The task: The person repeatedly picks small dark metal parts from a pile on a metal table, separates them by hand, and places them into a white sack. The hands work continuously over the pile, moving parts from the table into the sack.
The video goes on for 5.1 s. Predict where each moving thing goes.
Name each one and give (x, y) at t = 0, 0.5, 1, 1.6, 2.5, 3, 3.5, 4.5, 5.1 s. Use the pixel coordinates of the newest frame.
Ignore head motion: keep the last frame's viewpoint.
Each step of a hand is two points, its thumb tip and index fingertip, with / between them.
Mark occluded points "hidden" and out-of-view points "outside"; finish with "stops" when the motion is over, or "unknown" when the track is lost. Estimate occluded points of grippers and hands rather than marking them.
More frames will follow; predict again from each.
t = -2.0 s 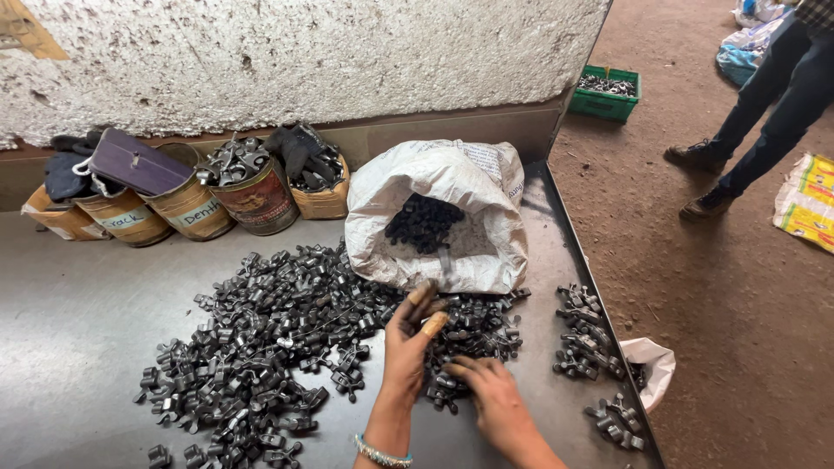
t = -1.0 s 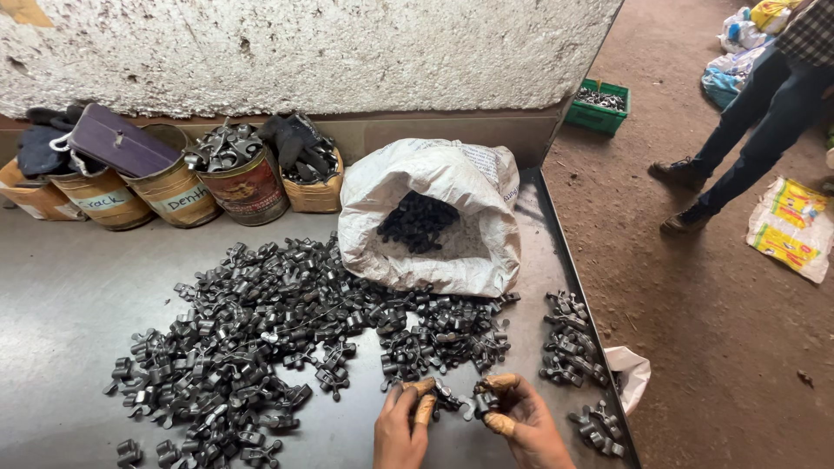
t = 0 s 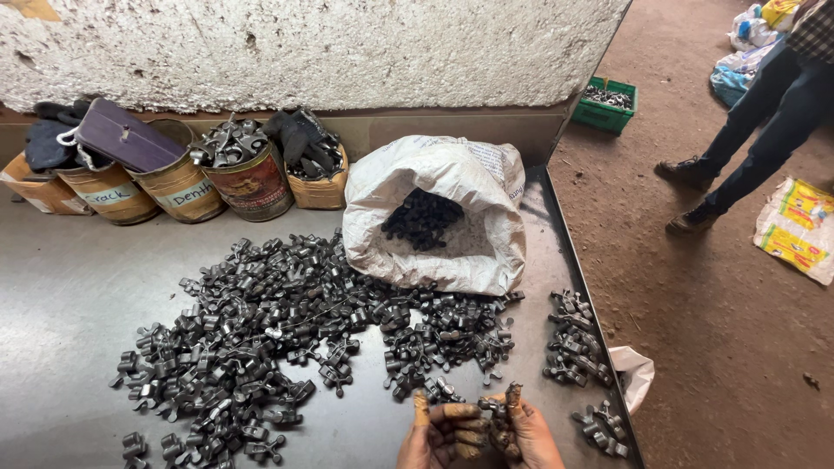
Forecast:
handful of dark metal parts: (495, 417) (485, 424) (478, 428) (486, 424) hidden hidden hidden hidden hidden
handful of dark metal parts: hidden hidden hidden hidden (433, 397) (430, 408) (450, 412) (458, 412) hidden
left hand: (424, 403)/(466, 408) (476, 437)/(469, 407) (471, 433)/(465, 418) (468, 436)/(468, 414) (444, 399)/(442, 385) (413, 410)/(420, 395) (403, 400)/(435, 399) (447, 404)/(437, 395) (407, 396)/(395, 362)
right hand: (510, 394)/(488, 393) (503, 398)/(488, 408) (497, 411)/(494, 421) (489, 427)/(496, 413) (509, 384)/(514, 358) (444, 432)/(450, 392) (470, 422)/(477, 392) (473, 416)/(472, 405) (439, 403)/(438, 378)

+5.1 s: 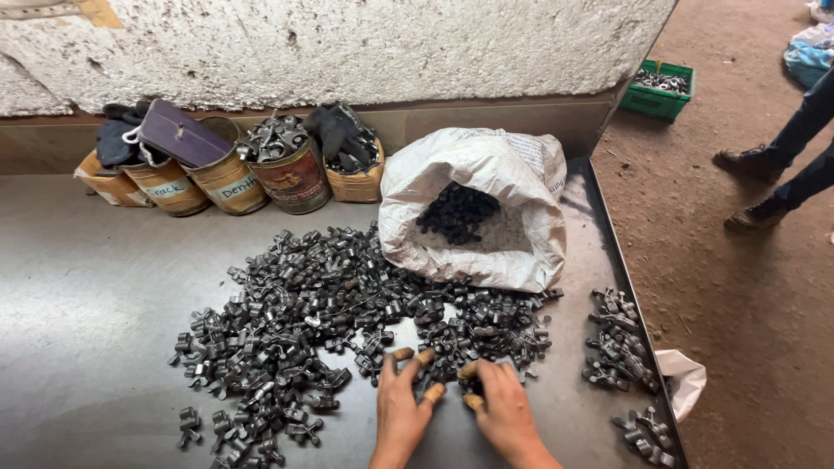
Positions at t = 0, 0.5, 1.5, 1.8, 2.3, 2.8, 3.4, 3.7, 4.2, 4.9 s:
handful of dark metal parts: (472, 383) (515, 412) (498, 408) hidden hidden hidden hidden hidden hidden hidden
handful of dark metal parts: hidden hidden hidden (465, 405) (488, 401) (506, 409) (513, 421) (522, 422) (458, 288) hidden
handful of dark metal parts: hidden hidden hidden hidden hidden hidden hidden hidden (488, 404) (517, 411)
left hand: (438, 389)/(427, 354) (463, 421)/(453, 381) (490, 413)/(482, 399) (458, 342)/(450, 312) (453, 403)/(443, 378) (496, 426)/(486, 401) (505, 433)/(492, 418) (504, 437)/(488, 406) (457, 329)/(450, 305) (468, 414)/(464, 386)
right hand: (471, 398)/(470, 372) (532, 416)/(527, 396) (507, 405)/(500, 404) (485, 426)/(462, 409) (513, 405)/(521, 394) (535, 413)/(539, 397) (533, 400)/(515, 397) (542, 401)/(519, 399) (483, 411)/(493, 392) (516, 426)/(511, 399)

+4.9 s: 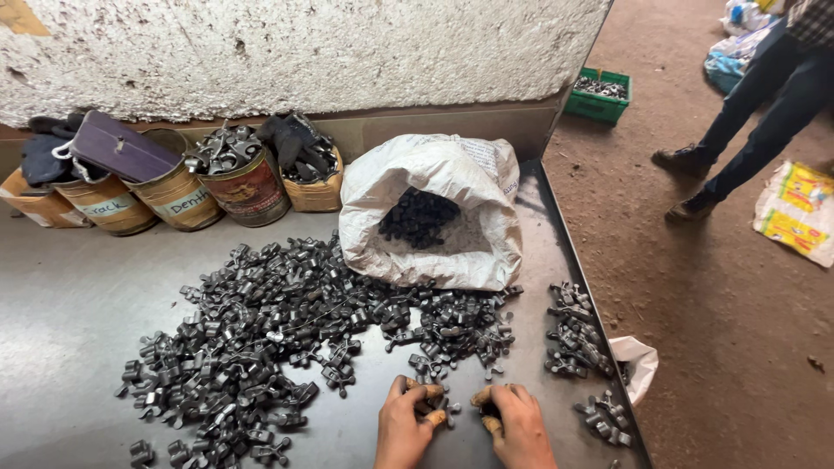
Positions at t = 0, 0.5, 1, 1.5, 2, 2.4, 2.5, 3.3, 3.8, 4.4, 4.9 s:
handful of dark metal parts: hidden hidden hidden hidden (461, 401) (471, 405) (464, 408) (475, 405) (485, 415) hidden hidden
handful of dark metal parts: hidden hidden hidden hidden hidden hidden hidden hidden hidden (454, 405) (470, 411)
left hand: (441, 416)/(436, 388) (468, 427)/(460, 400) (478, 432)/(468, 421) (480, 430)/(466, 410) (437, 353)/(424, 320) (430, 394)/(424, 361) (434, 403)/(431, 372) (467, 427)/(460, 413) (467, 433)/(453, 409) (430, 341)/(422, 317) (435, 393)/(430, 379)
right hand: (489, 423)/(483, 397) (501, 414)/(497, 391) (512, 397)/(490, 387) (508, 402)/(486, 404) (444, 421)/(458, 381) (469, 420)/(472, 395) (479, 425)/(485, 395) (500, 401)/(485, 386) (502, 396)/(484, 389) (450, 429)/(457, 390) (483, 426)/(484, 395)

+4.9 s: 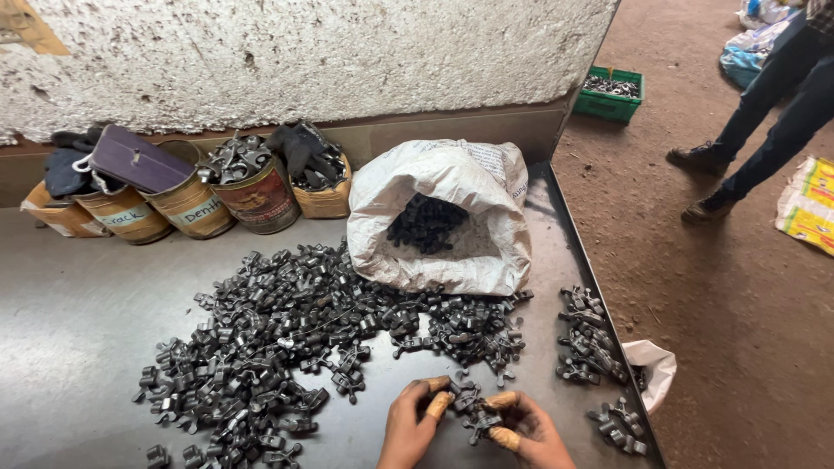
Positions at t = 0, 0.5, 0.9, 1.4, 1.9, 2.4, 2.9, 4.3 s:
handful of dark metal parts: hidden hidden hidden hidden (461, 401) (500, 421) (504, 419) (478, 408)
left hand: (445, 399)/(440, 384) (473, 436)/(468, 415) (483, 446)/(471, 431) (481, 443)/(472, 417) (437, 358)/(428, 331) (453, 414)/(440, 373) (475, 446)/(472, 391) (436, 389)/(442, 375)
right hand: (494, 432)/(495, 401) (502, 424)/(500, 400) (509, 401)/(493, 396) (504, 409)/(489, 411) (460, 433)/(462, 388) (499, 441)/(505, 402) (510, 423)/(517, 391) (491, 415)/(490, 389)

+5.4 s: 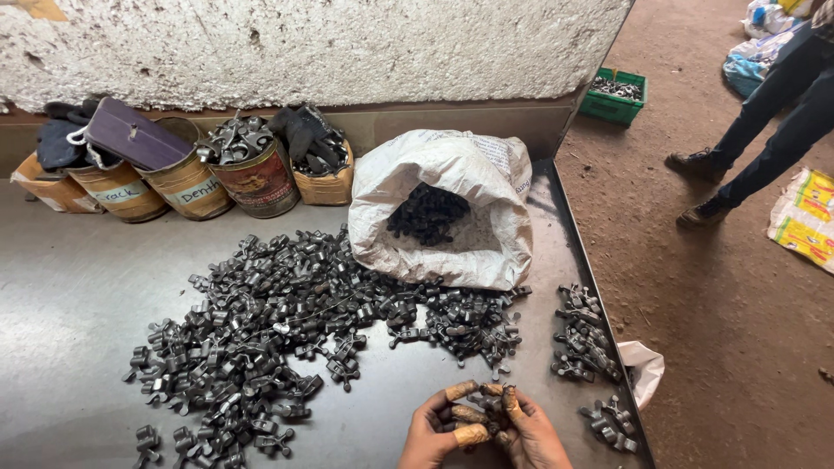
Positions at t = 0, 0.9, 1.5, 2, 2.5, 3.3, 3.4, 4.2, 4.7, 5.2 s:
handful of dark metal parts: hidden (463, 340) (453, 381) (480, 384) (468, 396) (484, 390) (484, 390) hidden hidden hidden
handful of dark metal parts: hidden hidden hidden hidden hidden hidden hidden (457, 390) (462, 384) (482, 390)
left hand: (475, 430)/(472, 390) (448, 319)/(442, 291) (440, 401)/(439, 362) (482, 408)/(464, 377) (451, 393)/(454, 387) (449, 387)/(459, 388) (458, 397)/(456, 383) (456, 353)/(441, 321) (472, 414)/(441, 354) (482, 416)/(469, 380)
right hand: (508, 394)/(490, 386) (485, 352)/(476, 329) (477, 379)/(468, 360) (504, 389)/(501, 363) (484, 402)/(478, 371) (507, 377)/(492, 368) (509, 377)/(493, 369) (483, 376)/(484, 346) (483, 391)/(488, 355) (483, 394)/(493, 363)

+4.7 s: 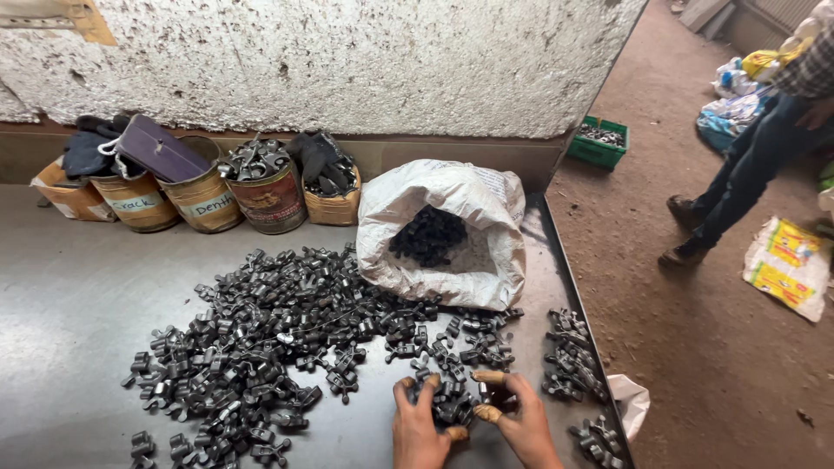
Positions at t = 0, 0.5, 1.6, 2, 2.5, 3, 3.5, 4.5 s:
handful of dark metal parts: (455, 404) (474, 409) hidden hidden hidden hidden hidden hidden
handful of dark metal parts: hidden hidden (497, 394) (496, 393) (469, 407) (493, 396) hidden hidden
handful of dark metal parts: hidden hidden hidden hidden hidden hidden (456, 402) (487, 415)
left hand: (464, 434)/(435, 373) (474, 435)/(463, 398) (466, 431)/(425, 356) (445, 404)/(423, 373) (433, 394)/(451, 397) (443, 408)/(444, 395) (476, 442)/(440, 372) (444, 422)/(423, 383)
right hand: (475, 411)/(481, 375) (475, 413)/(485, 384) (522, 434)/(523, 405) (504, 405)/(510, 385) (491, 405)/(482, 385) (502, 407)/(503, 392) (540, 345)/(537, 327) (496, 415)/(504, 388)

